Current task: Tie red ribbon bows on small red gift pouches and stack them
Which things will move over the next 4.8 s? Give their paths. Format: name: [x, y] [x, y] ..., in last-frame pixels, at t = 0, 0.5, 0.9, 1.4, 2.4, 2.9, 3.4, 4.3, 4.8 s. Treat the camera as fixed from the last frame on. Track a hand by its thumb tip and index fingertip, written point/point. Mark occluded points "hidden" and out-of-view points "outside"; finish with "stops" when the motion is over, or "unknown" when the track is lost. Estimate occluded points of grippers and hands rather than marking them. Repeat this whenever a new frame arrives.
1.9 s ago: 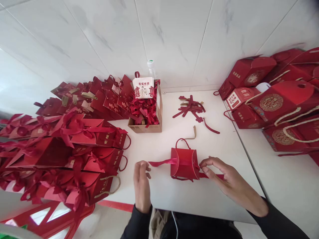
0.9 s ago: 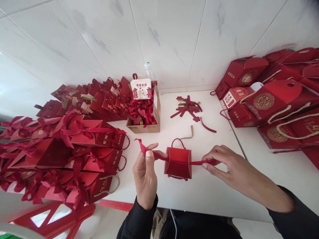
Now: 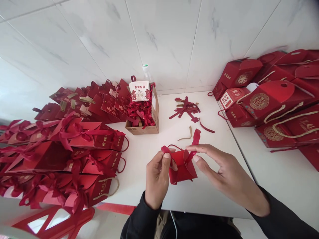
left hand: [169, 152]/[177, 151] [179, 158]/[185, 166] [178, 155]/[184, 174] [177, 160]/[183, 158] [165, 165]/[166, 168] [162, 166]/[166, 164] [158, 165]/[164, 164] [180, 167]/[184, 168] [182, 167]/[182, 168]
right hand: [195, 156]/[186, 150] [190, 154]/[179, 152] [187, 155]/[174, 147] [184, 157]/[176, 158] [200, 160]/[210, 167] [196, 162]/[197, 168] [199, 161]/[201, 167] [192, 161]/[188, 163] [193, 161]/[187, 159]

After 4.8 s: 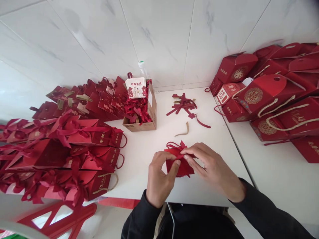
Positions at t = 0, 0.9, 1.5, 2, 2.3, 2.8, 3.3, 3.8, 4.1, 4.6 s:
left hand: [177, 161]/[177, 161] [178, 161]/[182, 157] [168, 155]/[171, 159] [170, 156]/[176, 157] [174, 155]/[179, 156] [186, 163]/[190, 168] [178, 153]/[183, 169] [180, 153]/[186, 160] [179, 154]/[184, 159] [182, 162]/[182, 160]
right hand: [187, 155]/[181, 153] [187, 156]/[179, 151] [192, 155]/[191, 158] [193, 160]/[191, 163] [190, 163]/[187, 166] [184, 156]/[181, 158] [187, 155]/[183, 157] [186, 158]/[184, 156] [186, 156]/[181, 154] [187, 162]/[184, 164]

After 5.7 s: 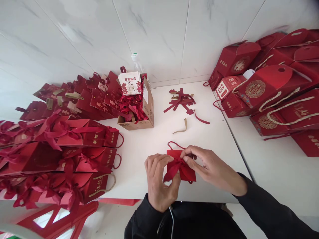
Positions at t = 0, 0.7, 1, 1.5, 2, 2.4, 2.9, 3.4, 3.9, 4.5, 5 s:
small red gift pouch with ribbon: [181, 165] [181, 165] [180, 165] [181, 165] [180, 165] [178, 165] [177, 164] [177, 159] stops
left hand: [172, 169]/[175, 162] [173, 161]/[176, 163] [171, 166]/[173, 170] [172, 168]/[174, 169] [168, 167]/[167, 173] [168, 165]/[167, 166] [166, 163]/[163, 162] [160, 159]/[159, 162] [171, 159]/[171, 165] [161, 153]/[164, 163] [160, 157]/[161, 166]
right hand: [183, 157]/[181, 161] [186, 157]/[182, 156] [187, 156]/[184, 156] [188, 156]/[186, 155] [193, 156]/[188, 158] [191, 158]/[188, 158] [194, 157]/[189, 157] [193, 156]/[191, 158] [189, 153]/[187, 153] [190, 152]/[190, 155] [190, 154]/[190, 157]

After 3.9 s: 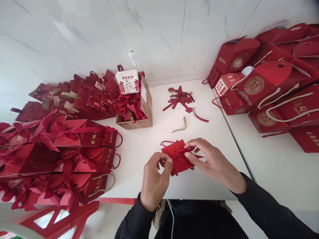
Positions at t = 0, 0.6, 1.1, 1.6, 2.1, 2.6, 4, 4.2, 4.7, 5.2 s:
small red gift pouch with ribbon: [177, 157] [178, 158] [177, 159] [177, 158] [178, 159] [177, 158] [181, 161] [182, 163] stops
left hand: [171, 157]/[170, 163] [160, 152]/[163, 162] [159, 156]/[161, 165] [157, 153]/[158, 161] [168, 159]/[169, 164] [172, 159]/[174, 157] [166, 169]/[172, 171] [165, 171]/[170, 173] [163, 168]/[165, 173] [156, 173]/[158, 159]
right hand: [188, 152]/[186, 151] [189, 150]/[189, 154] [190, 152]/[189, 155] [189, 151]/[190, 155] [188, 149]/[188, 154] [184, 150]/[180, 144] [192, 154]/[190, 158] [193, 154]/[191, 159] [194, 157]/[193, 161] [197, 162]/[192, 144]

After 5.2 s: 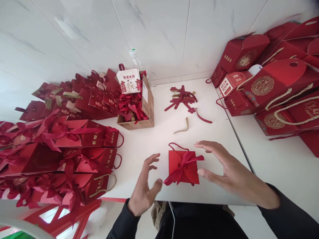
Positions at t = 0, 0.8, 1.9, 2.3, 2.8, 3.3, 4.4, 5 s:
small red gift pouch with ribbon: [183, 167] [182, 169] [178, 162] stops
left hand: [156, 175]/[159, 161] [180, 186]/[168, 149] [174, 172]/[178, 173] [170, 167]/[176, 167] [156, 176]/[161, 177] [174, 164]/[173, 156] [164, 168]/[168, 170] [164, 169]/[168, 173]
right hand: [198, 165]/[194, 146] [186, 161]/[185, 157] [187, 154]/[186, 158] [186, 154]/[185, 158] [190, 143]/[191, 150] [183, 154]/[181, 151] [180, 147]/[184, 153] [183, 149]/[188, 156]

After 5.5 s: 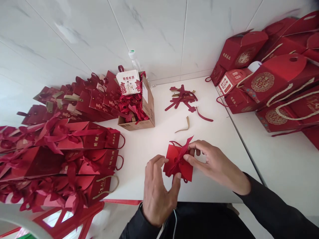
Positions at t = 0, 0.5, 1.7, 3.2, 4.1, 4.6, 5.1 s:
left hand: [174, 172]/[169, 161] [164, 172]/[168, 165] [167, 171]/[170, 168] [165, 171]/[170, 171] [173, 173]/[175, 165] [169, 167]/[172, 161] [171, 168]/[173, 161]

